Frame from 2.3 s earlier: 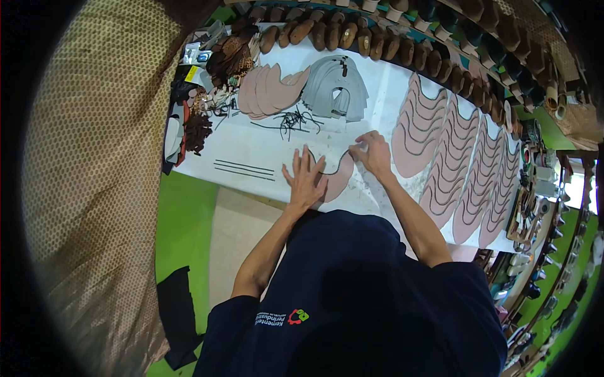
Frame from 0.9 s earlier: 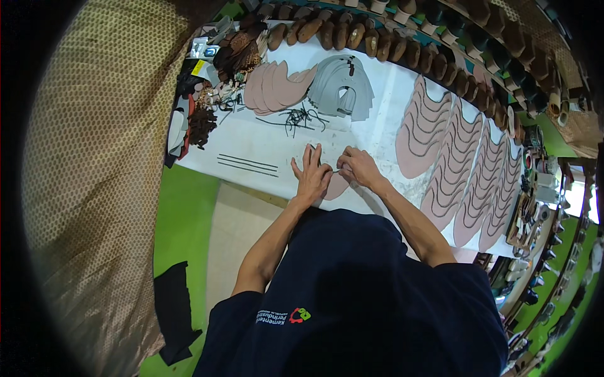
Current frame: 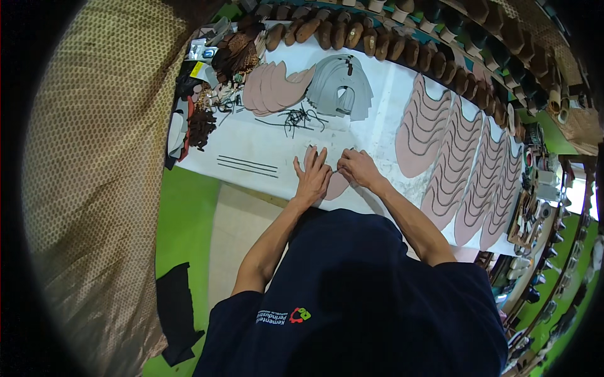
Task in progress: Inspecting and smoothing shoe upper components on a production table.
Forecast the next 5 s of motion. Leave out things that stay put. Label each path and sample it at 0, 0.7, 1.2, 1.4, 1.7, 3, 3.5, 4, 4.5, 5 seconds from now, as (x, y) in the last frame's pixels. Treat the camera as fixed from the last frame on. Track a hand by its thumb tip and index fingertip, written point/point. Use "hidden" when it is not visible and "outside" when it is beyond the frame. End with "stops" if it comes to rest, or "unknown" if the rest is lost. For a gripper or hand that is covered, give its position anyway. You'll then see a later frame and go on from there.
pink U-shaped shoe upper: (335, 186) (333, 186) (333, 187) (332, 187) (330, 186) (327, 186) (328, 187) (326, 186) stops
right hand: (341, 170)/(341, 168) (348, 177)/(341, 174) (339, 177)/(337, 173) (338, 177)/(337, 174) (340, 178)/(337, 172) (334, 179)/(332, 172) (332, 175)/(333, 171) (332, 174)/(332, 172) (333, 180)/(332, 172) (329, 179)/(331, 173)

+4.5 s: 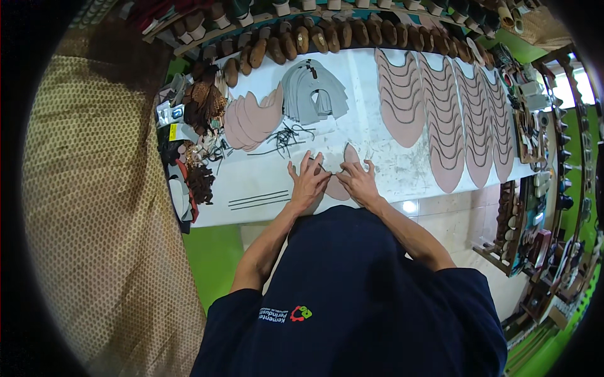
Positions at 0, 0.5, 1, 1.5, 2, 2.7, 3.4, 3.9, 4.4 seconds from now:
left hand: (328, 181)/(330, 174) (328, 180)/(330, 175) (329, 179)/(331, 173) (328, 180)/(330, 174) (326, 181)/(327, 168) (323, 180)/(324, 165) (318, 180)/(319, 168) (318, 184)/(304, 167) (317, 173)/(312, 173)
right hand: (342, 180)/(338, 173) (338, 180)/(337, 174) (335, 175)/(337, 172) (336, 180)/(336, 177) (336, 182)/(335, 175) (337, 181)/(334, 173) (349, 176)/(345, 167) (359, 164)/(366, 158) (359, 164)/(363, 163)

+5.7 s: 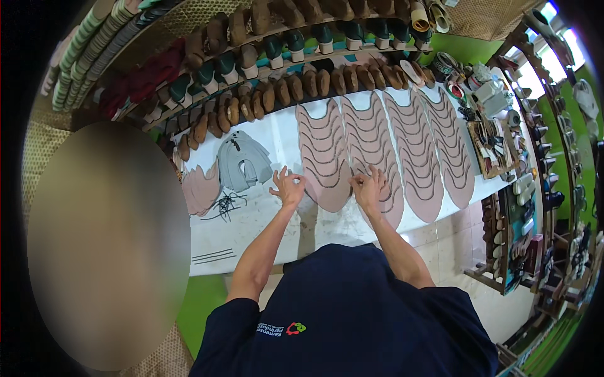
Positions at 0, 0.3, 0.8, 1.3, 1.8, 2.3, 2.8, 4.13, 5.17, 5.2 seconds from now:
pink U-shaped shoe upper: (205, 189) (205, 189) (205, 189) (205, 189) (205, 189) (205, 189) (205, 189) (168, 140) (256, 243) (259, 244)
left hand: (304, 180)/(303, 181) (304, 180)/(303, 181) (304, 180)/(303, 181) (304, 180)/(301, 179) (286, 202)/(280, 196) (233, 225)/(228, 219) (216, 215)/(215, 203) (218, 210)/(220, 201) (232, 245)/(218, 227) (232, 247)/(218, 229)
right hand: (350, 181)/(354, 179) (351, 181)/(354, 180) (351, 181)/(355, 180) (349, 191)/(353, 182) (322, 197)/(324, 188) (264, 210)/(264, 205) (224, 202)/(223, 198) (189, 123)/(189, 120) (283, 244)/(282, 241) (285, 245)/(285, 242)

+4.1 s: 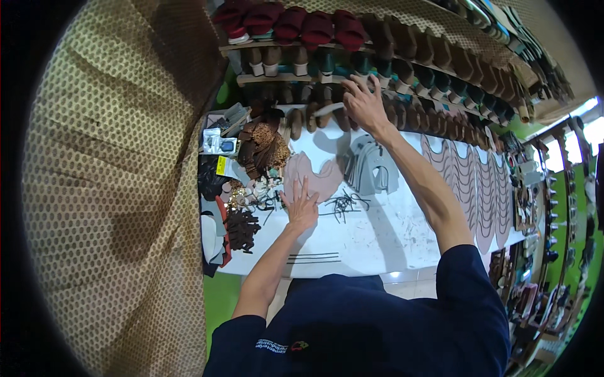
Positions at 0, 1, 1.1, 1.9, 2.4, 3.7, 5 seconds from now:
pink U-shaped shoe upper: (327, 109) (377, 250) (379, 251) (390, 252) (390, 252) (390, 252) (378, 256)
thin black strip: (307, 254) (307, 254) (307, 254) (307, 254) (305, 254) (391, 249) (384, 248)
left hand: (313, 206)/(318, 196) (326, 248)/(319, 226) (325, 250)/(318, 228) (323, 253)/(321, 249) (330, 251)/(328, 247) (364, 258)/(359, 255) (345, 254)/(347, 247)
right hand: (348, 104)/(350, 101) (387, 255)/(387, 252) (388, 256)/(388, 253) (339, 251)/(340, 249) (334, 248)/(335, 241) (418, 249)/(420, 250) (369, 248)/(370, 245)

